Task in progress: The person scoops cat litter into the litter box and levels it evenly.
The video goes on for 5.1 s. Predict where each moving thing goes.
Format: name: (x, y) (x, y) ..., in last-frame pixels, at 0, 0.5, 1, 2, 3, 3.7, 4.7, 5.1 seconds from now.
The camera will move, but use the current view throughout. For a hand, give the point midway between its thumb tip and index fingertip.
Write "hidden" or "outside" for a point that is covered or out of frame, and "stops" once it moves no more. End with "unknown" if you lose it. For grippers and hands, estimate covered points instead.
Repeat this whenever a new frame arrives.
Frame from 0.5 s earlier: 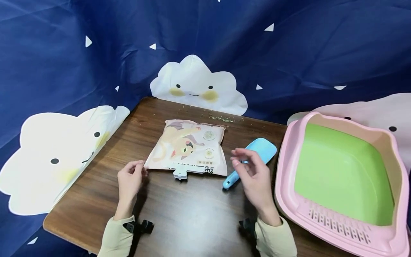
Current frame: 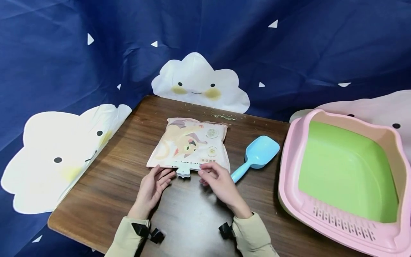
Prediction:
pale pink cat litter bag: (192, 145) (193, 144) (200, 139) stops
white bag sealing clip: (184, 168) (186, 166) (198, 157) (202, 156) stops
left hand: (166, 166) (171, 159) (182, 157) (184, 155) stops

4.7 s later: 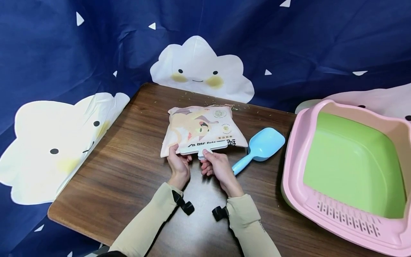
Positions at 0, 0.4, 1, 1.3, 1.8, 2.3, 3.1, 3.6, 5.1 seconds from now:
white bag sealing clip: (204, 148) (204, 149) (204, 149) (204, 152) (206, 153) (212, 153) (221, 162) (218, 175) (220, 172)
right hand: (207, 156) (207, 157) (208, 158) (209, 159) (212, 160) (218, 162) (227, 174) (228, 185) (229, 179)

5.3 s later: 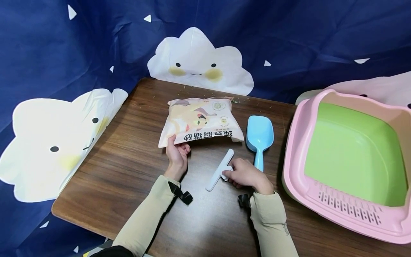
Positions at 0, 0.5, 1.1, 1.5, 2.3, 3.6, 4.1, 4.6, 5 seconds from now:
left hand: (183, 135) (183, 135) (183, 136) (183, 136) (180, 139) (173, 139) (170, 141) (171, 137) (170, 135)
right hand: (231, 174) (230, 178) (230, 180) (232, 176) (241, 146) (239, 138) (240, 136) (243, 134) (246, 135)

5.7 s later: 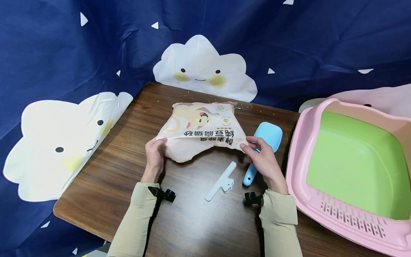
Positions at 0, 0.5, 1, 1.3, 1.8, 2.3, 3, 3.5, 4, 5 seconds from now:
left hand: (171, 140) (170, 138) (176, 138) (176, 138) (177, 136) (176, 138) (177, 143) (177, 146) (179, 148) (188, 152)
right hand: (248, 141) (245, 141) (244, 142) (243, 141) (239, 142) (239, 145) (238, 148) (236, 150) (240, 150) (249, 141)

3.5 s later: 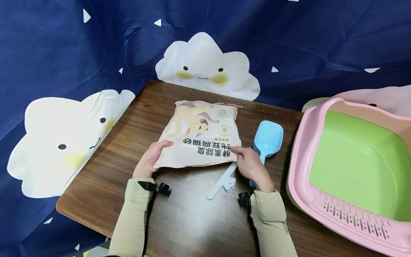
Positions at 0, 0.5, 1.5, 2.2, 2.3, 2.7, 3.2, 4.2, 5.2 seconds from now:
left hand: (179, 144) (181, 147) (190, 151) (190, 151) (190, 150) (186, 146) (194, 145) (212, 158) (207, 151)
right hand: (239, 150) (242, 149) (252, 140) stops

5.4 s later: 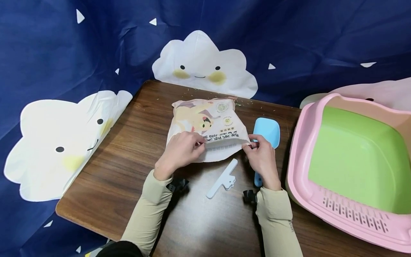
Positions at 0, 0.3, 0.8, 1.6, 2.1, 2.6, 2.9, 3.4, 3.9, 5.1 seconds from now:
left hand: (208, 146) (206, 142) (205, 128) (205, 123) (197, 137) (195, 125) (194, 120) (195, 118) (195, 117) (211, 120)
right hand: (251, 140) (251, 140) (249, 140) (236, 147) (236, 146) (232, 147) (223, 153) (224, 157) (226, 161) (257, 150)

